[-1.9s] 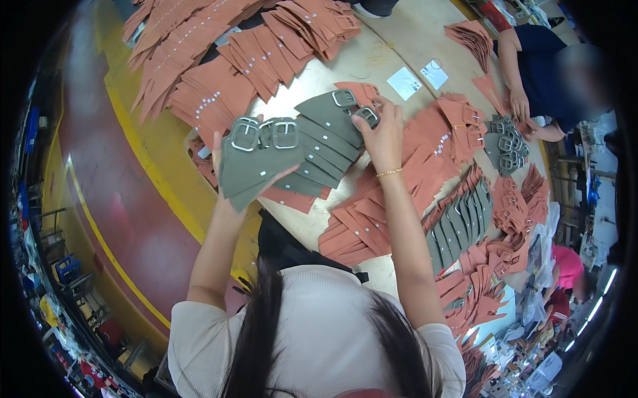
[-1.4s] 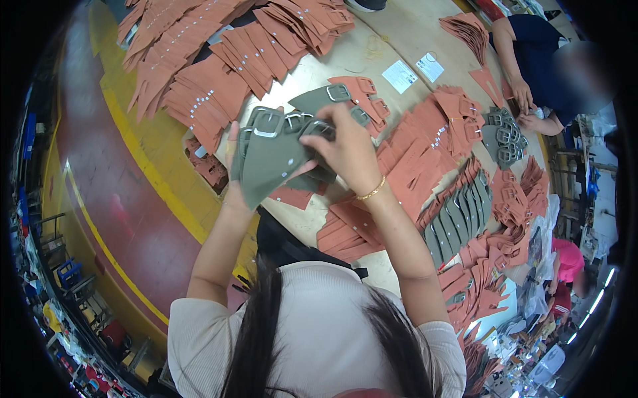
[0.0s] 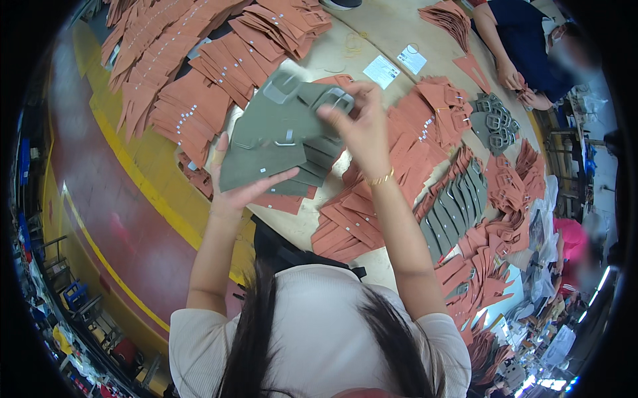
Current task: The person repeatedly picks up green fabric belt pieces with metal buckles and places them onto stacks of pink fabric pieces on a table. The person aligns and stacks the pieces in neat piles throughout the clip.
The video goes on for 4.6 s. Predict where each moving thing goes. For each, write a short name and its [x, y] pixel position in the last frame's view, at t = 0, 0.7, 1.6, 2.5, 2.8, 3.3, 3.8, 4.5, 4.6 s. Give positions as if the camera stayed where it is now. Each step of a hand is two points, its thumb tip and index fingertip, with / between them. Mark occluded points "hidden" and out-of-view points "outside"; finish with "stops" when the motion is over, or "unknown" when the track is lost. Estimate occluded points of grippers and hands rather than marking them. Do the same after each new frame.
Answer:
green buckle piece: [297, 107] [334, 99] [334, 99] [334, 99] [334, 99] [334, 99] hidden hidden hidden
green buckle piece: [259, 161] [356, 74] [347, 88] [347, 88] [347, 88] [347, 88] hidden hidden hidden
left hand: [225, 133]/[268, 120] [360, 55]/[364, 49] [333, 147]/[341, 105] unknown
right hand: [321, 112]/[343, 97] [397, 119]/[411, 107] [369, 261]/[371, 257] [354, 265]/[355, 257] [352, 267]/[351, 259] [357, 253]/[358, 243] [358, 259]/[371, 240] [269, 286]/[283, 280] [234, 261]/[244, 260]

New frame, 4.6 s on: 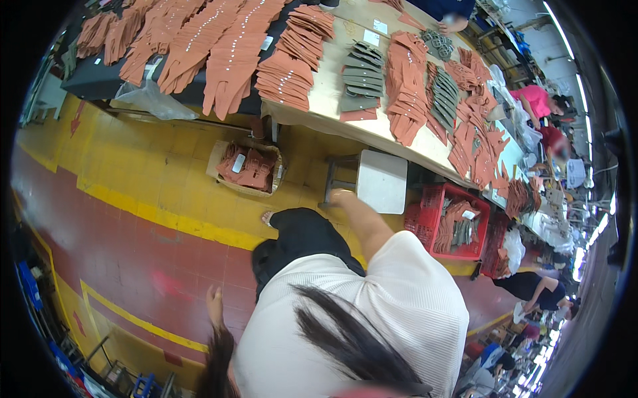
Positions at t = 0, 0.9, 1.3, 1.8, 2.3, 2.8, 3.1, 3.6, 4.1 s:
bundle of green forked pieces: hidden [72, 53] [72, 53] [72, 53] [72, 53] [78, 46] [72, 49] hidden [41, 130]
yellow rubber band: hidden hidden hidden [76, 60] [76, 60] [81, 51] [76, 54] [76, 29] [47, 143]
left hand: [220, 289]/[214, 286] [92, 185]/[92, 184] [80, 155]/[81, 154] [67, 66]/[67, 55] [72, 62]/[76, 49] [72, 65]/[73, 56] [70, 67]/[71, 59] [76, 53]/[81, 40] [68, 93]/[78, 86]
right hand: [328, 206]/[333, 203] [181, 157]/[187, 156] [90, 88]/[94, 84] [88, 94]/[95, 90] [79, 77]/[85, 78] [79, 51]/[84, 38] [72, 52]/[74, 42] unknown

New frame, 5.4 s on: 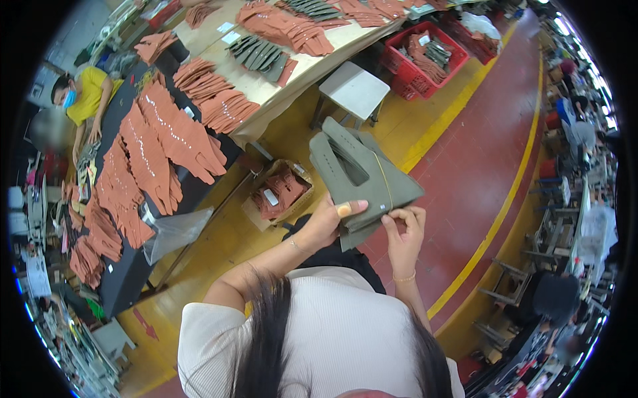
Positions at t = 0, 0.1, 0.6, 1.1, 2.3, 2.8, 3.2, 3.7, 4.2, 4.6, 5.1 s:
bundle of green forked pieces: [367, 182] [367, 163] [400, 86] [392, 28] [316, 12] [313, 0] [308, 1] [324, 13] [298, 11] [284, 32] [284, 31]
stack of green forked pieces: hidden hidden hidden hidden hidden hidden hidden outside outside outside [351, 1]
yellow rubber band: [384, 181] [382, 163] hidden hidden hidden hidden hidden hidden hidden hidden hidden
left hand: [364, 200]/[363, 184] [363, 172]/[362, 163] [377, 70]/[385, 87] [391, 23]/[384, 34] [323, 4]/[323, 18] outside/[316, 3] outside/[315, 6] [330, 13]/[315, 17] [301, 18]/[283, 18] [285, 39]/[272, 41] [293, 42]/[269, 40]
right hand: [383, 215]/[393, 212] [391, 191]/[398, 190] [446, 83]/[446, 86] [421, 31]/[419, 25] [334, 22]/[322, 9] [340, 8]/outside [334, 11]/outside [329, 6]/[320, 0] outside outside [361, 16]/[353, 7]

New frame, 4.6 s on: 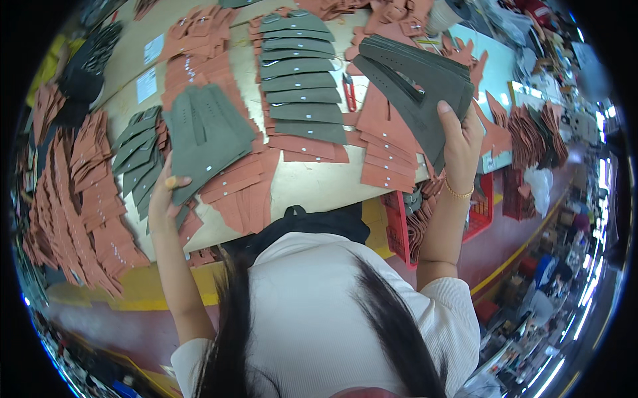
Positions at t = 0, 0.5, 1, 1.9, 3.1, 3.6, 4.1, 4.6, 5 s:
stack of green forked pieces: [421, 92] [391, 110] [388, 118] [389, 117] [389, 112] stops
left hand: [188, 180]/[186, 143] [206, 181]/[174, 153] [213, 184]/[175, 155] [177, 154]/[168, 159] [189, 148]/[174, 148] [187, 122]/[170, 123] [188, 188]/[178, 189] [173, 167]/[174, 166] [175, 141]/[173, 134]
right hand: [440, 102]/[442, 88] [385, 145]/[385, 119] [303, 188]/[295, 174] [395, 136]/[412, 127] [409, 111]/[416, 104] [410, 100]/[418, 93] [418, 144]/[425, 140] [406, 147]/[422, 138] [405, 145]/[422, 139]

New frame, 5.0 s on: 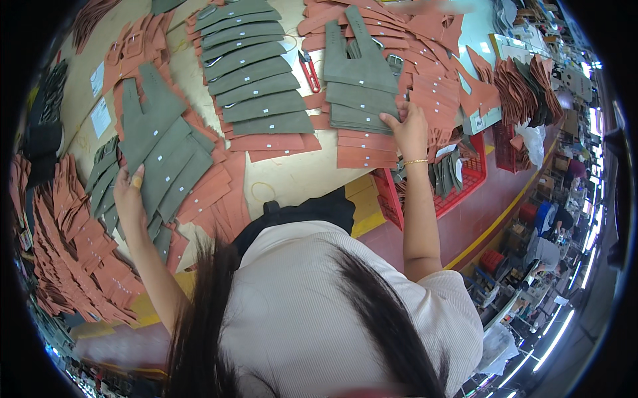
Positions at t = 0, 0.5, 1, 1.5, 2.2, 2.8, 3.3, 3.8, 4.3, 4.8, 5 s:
bundle of green forked pieces: [162, 141] [164, 148] [163, 147] [164, 138] [155, 112] stops
stack of green forked pieces: [359, 83] [365, 84] [361, 81] [354, 81] [359, 81] [341, 74] stops
green forked piece: hidden hidden hidden hidden [168, 217] [159, 161] [159, 163] [168, 176] [164, 183] [156, 173] [156, 166]
green forked piece: hidden hidden hidden hidden hidden [395, 97] [405, 52] [160, 159] [157, 176] [150, 167] [150, 161]
green buckle piece: [272, 125] [272, 125] [272, 125] [272, 125] [272, 125] [272, 125] [272, 125] [272, 125] [259, 119] [164, 190] [173, 185]
left hand: [140, 167]/[138, 159] [154, 178]/[149, 170] [153, 188]/[139, 175] [144, 185]/[135, 172] [151, 255]/[144, 203] [158, 184]/[154, 179] [150, 183]/[164, 180] [160, 180]/[167, 177] [163, 197]/[172, 188] [163, 204]/[176, 187] [162, 202]/[178, 186]
right hand: [382, 116]/[400, 107] [390, 114]/[407, 109] [397, 121]/[401, 105] [384, 123]/[394, 105] [395, 114]/[406, 107] [414, 99]/[413, 88] [446, 59]/[438, 38] [219, 148]/[218, 125] [287, 122]/[283, 116] [197, 183]/[190, 181] [210, 195]/[204, 194]

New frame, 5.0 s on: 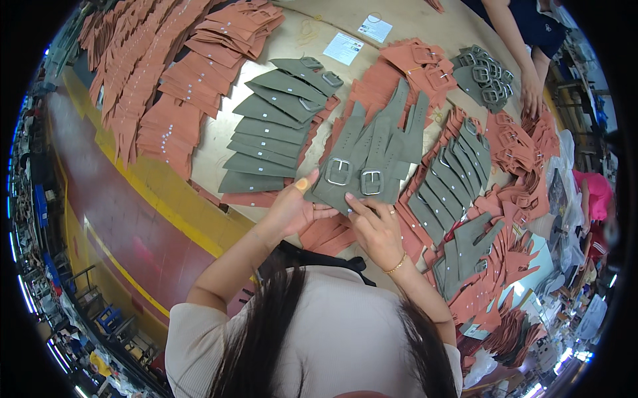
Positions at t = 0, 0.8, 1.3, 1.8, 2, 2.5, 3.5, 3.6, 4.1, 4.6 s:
green buckle piece: [278, 100] [277, 94] [349, 167] [350, 157] [364, 39] [332, 13] [359, 30] stops
stack of green forked pieces: [465, 254] [465, 254] [465, 254] [465, 254] [465, 254] [465, 254] [457, 248] [457, 248] [465, 251] [470, 282]
green forked piece: [357, 157] [356, 195] [354, 181] [361, 153] [377, 27] [340, 13] [370, 32] stops
green forked piece: [359, 149] [357, 189] [358, 172] [366, 148] [383, 22] [344, 12] [376, 33] stops
green buckle piece: [351, 185] [351, 196] [347, 200] [352, 164] [367, 43] [331, 15] [361, 32] stops
green forked piece: hidden hidden hidden hidden hidden hidden [466, 237] [467, 236] [475, 239] [505, 249]
left hand: [317, 172]/[331, 176] [331, 185]/[326, 175] [314, 173]/[329, 173] [335, 156]/[329, 130] [335, 30]/[333, 13] [301, 16]/[296, 11] [314, 181]/[309, 162] [320, 185]/[312, 163] [328, 178]/[316, 166] [318, 180]/[317, 184]
right hand: [354, 221]/[356, 218] [293, 101]/[297, 94] [368, 199]/[369, 198] [394, 213]/[399, 208] [434, 206]/[438, 203] [479, 266]/[482, 263] [451, 271]/[454, 280] [455, 269]/[456, 278] [479, 273]/[482, 270] [506, 278]/[514, 269]

